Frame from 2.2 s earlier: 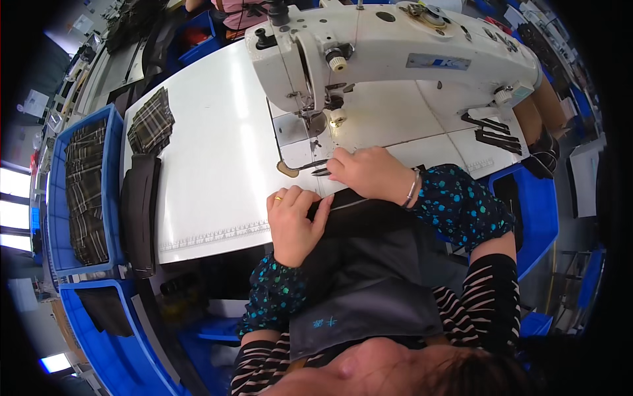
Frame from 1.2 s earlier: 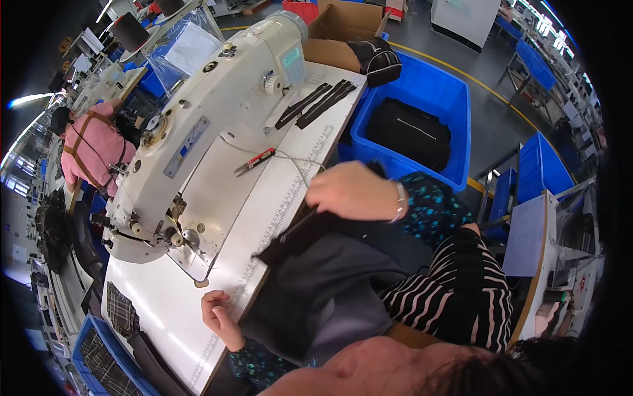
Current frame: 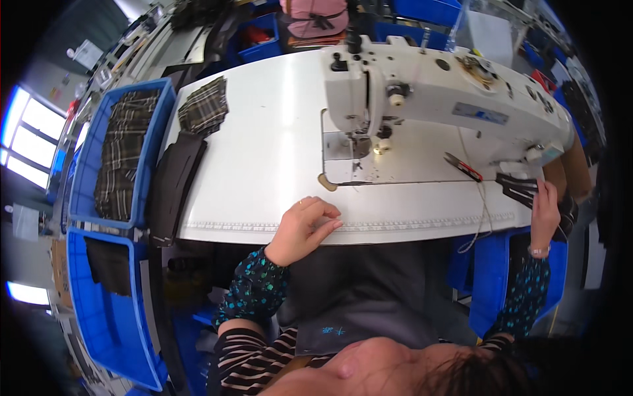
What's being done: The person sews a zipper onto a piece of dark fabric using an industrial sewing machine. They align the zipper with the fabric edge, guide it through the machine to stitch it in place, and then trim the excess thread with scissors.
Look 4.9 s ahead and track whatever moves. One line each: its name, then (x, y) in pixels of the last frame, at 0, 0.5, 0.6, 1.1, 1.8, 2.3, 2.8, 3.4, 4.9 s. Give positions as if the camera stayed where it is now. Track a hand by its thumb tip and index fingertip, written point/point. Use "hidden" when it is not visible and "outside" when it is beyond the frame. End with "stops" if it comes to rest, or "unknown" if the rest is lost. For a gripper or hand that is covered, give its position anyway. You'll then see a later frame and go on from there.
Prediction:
dark zipper strip: (520, 197) (417, 216) (422, 215) (423, 215) (386, 214) stops
plaid fabric piece: (204, 107) (207, 105) (208, 104) (215, 105) (363, 223) (349, 205) (360, 196) (362, 196) (359, 200)
left hand: (332, 219)/(331, 214) (218, 108)/(211, 111) (219, 109)/(211, 112) (202, 116)/(212, 114) (331, 212)/(344, 188) (329, 175)/(329, 129) (330, 195)/(336, 186) (338, 196)/(346, 180) (343, 190)/(354, 166)
right hand: (539, 196)/(539, 178) (417, 221)/(416, 210) (421, 222)/(420, 210) (420, 218)/(420, 208) (377, 215)/(377, 205) (372, 197)/(371, 191) (372, 188)/(364, 166) (374, 187)/(367, 165) (374, 183)/(366, 175)

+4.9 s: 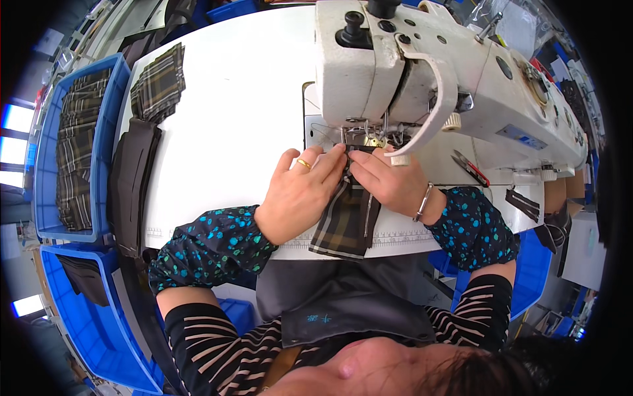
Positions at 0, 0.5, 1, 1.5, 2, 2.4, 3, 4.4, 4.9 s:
dark zipper strip: (372, 210) (372, 210) (372, 210) (395, 222) (381, 246) (359, 218) (356, 201) (353, 199) (358, 194)
plaid fabric piece: (347, 205) (348, 195) (356, 187) (357, 186) (359, 189) (360, 189) (365, 196) (364, 201) (367, 196)
left hand: (326, 185)/(341, 155) (326, 170)/(337, 146) (320, 255)/(337, 237) (334, 233)/(343, 209) (342, 198)/(341, 154) (336, 199)/(338, 150) (333, 203)/(345, 156) (343, 210)/(339, 152) (342, 200)/(343, 146)
right hand: (364, 176)/(355, 166) (366, 162)/(358, 156) (353, 199)/(341, 193) (361, 259)/(356, 242) (375, 230)/(386, 214) (355, 201)/(349, 187) (363, 182)/(354, 150) (363, 198)/(357, 148) (365, 187)/(359, 142)

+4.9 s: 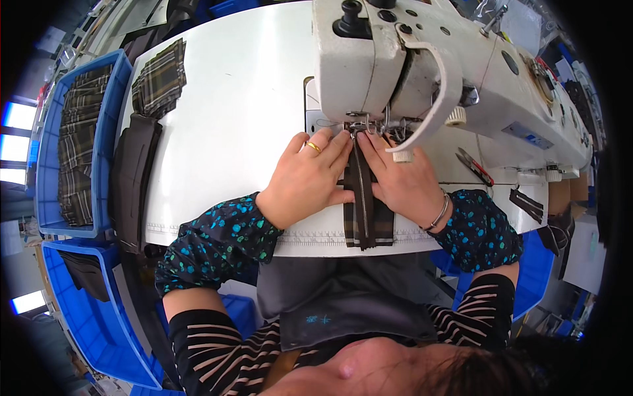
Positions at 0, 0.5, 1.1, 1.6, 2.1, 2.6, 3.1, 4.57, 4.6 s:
dark zipper strip: (361, 190) (356, 184) (356, 183) (353, 184) (355, 184) (356, 188) (353, 187) (351, 211) (351, 211)
plaid fabric piece: (370, 192) (375, 182) (378, 181) (376, 181) (376, 185) (372, 188) (370, 188) (379, 228) (379, 229)
dark fabric panel with slot: (136, 179) (136, 179) (136, 179) (136, 179) (136, 179) (136, 179) (132, 167) (323, 222) (324, 223)
left hand: (345, 196)/(346, 141) (341, 237)/(357, 216) (345, 237)/(354, 222) (345, 237)/(355, 221) (345, 246)/(355, 222) (233, 193)/(223, 172) (131, 187)/(128, 178) (336, 175)/(349, 139) (334, 174)/(348, 139)
right hand: (368, 183)/(362, 138) (372, 241)/(371, 227) (356, 253)/(355, 237) (357, 255)/(354, 241) (360, 207)/(363, 184) (359, 202)/(354, 163) (356, 204)/(350, 161) (353, 206)/(359, 177) (353, 206)/(358, 177)

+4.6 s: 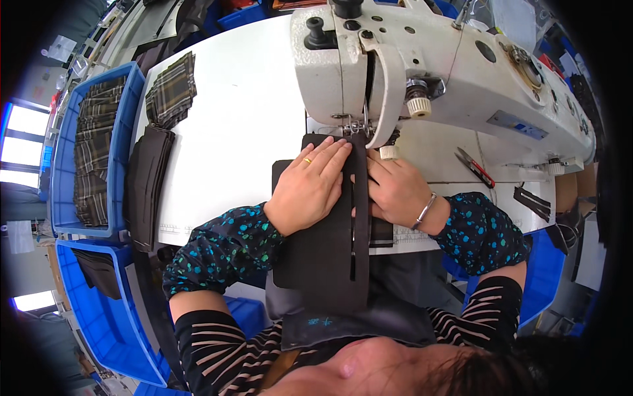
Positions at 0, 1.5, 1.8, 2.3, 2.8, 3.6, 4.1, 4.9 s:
dark zipper strip: (353, 213) (353, 194) (354, 194) (354, 194) stops
plaid fabric piece: (381, 230) (381, 233) (382, 234) (382, 233) (385, 212) (386, 215) stops
dark fabric panel with slot: (324, 223) (321, 193) (321, 193) (320, 193) (319, 192) (323, 190) stops
left hand: (335, 177)/(347, 143) (338, 183)/(345, 151) (338, 184)/(346, 153) (339, 181)/(347, 153) (344, 185)/(349, 152) (345, 181)/(347, 153) (345, 185)/(346, 146) (346, 188)/(348, 146)
right hand: (355, 208)/(359, 180) (359, 210)/(361, 181) (360, 211)/(361, 181) (364, 211)/(362, 182) (368, 182)/(368, 161) (362, 192)/(358, 150) stops

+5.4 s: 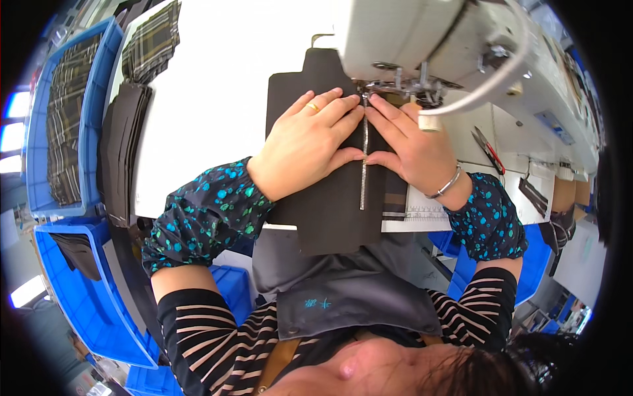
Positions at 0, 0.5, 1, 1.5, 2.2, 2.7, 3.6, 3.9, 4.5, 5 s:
plaid fabric piece: (395, 193) (399, 162) (402, 160) (402, 159) (403, 157) (402, 158) (398, 154) (392, 181) (390, 184) (393, 159)
left hand: (356, 155)/(361, 107) (371, 158)/(372, 111) (367, 154)/(369, 109) (369, 154)/(368, 109) (371, 153)/(369, 108) (370, 154)/(369, 109) (363, 154)/(361, 107) (353, 150)/(353, 102) stops

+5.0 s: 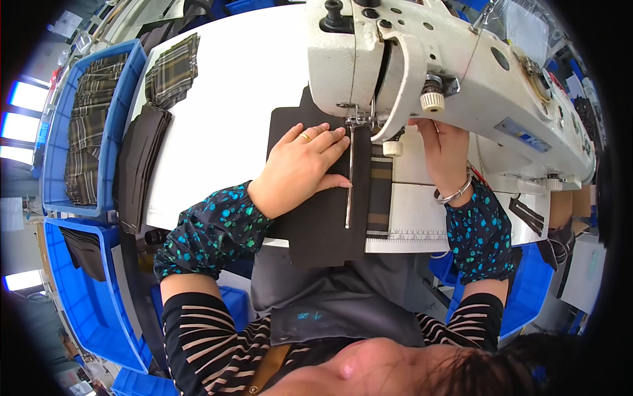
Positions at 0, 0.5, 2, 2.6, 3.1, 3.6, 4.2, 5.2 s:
dark zipper strip: (350, 178) (350, 181) (351, 175) (351, 171) (349, 156) (353, 142) (353, 139) (353, 137)
plaid fabric piece: (380, 188) (378, 198) (379, 212) (379, 208) hidden hidden hidden hidden
dark fabric panel with slot: (318, 181) (318, 183) (319, 178) (319, 174) (320, 161) (324, 141) (324, 137) (323, 134)
left hand: (345, 183)/(346, 138) (343, 188)/(344, 141) (341, 189)/(349, 143) (342, 184)/(348, 139) (337, 200)/(343, 153) (346, 181)/(346, 135) (346, 178)/(344, 135) (340, 192)/(344, 150)
right hand: (409, 115)/(406, 114) (365, 171)/(378, 147) (358, 190)/(370, 162) (359, 186)/(362, 143) (361, 214)/(359, 164) (361, 194)/(372, 159) (361, 191)/(372, 157) (357, 199)/(354, 160)

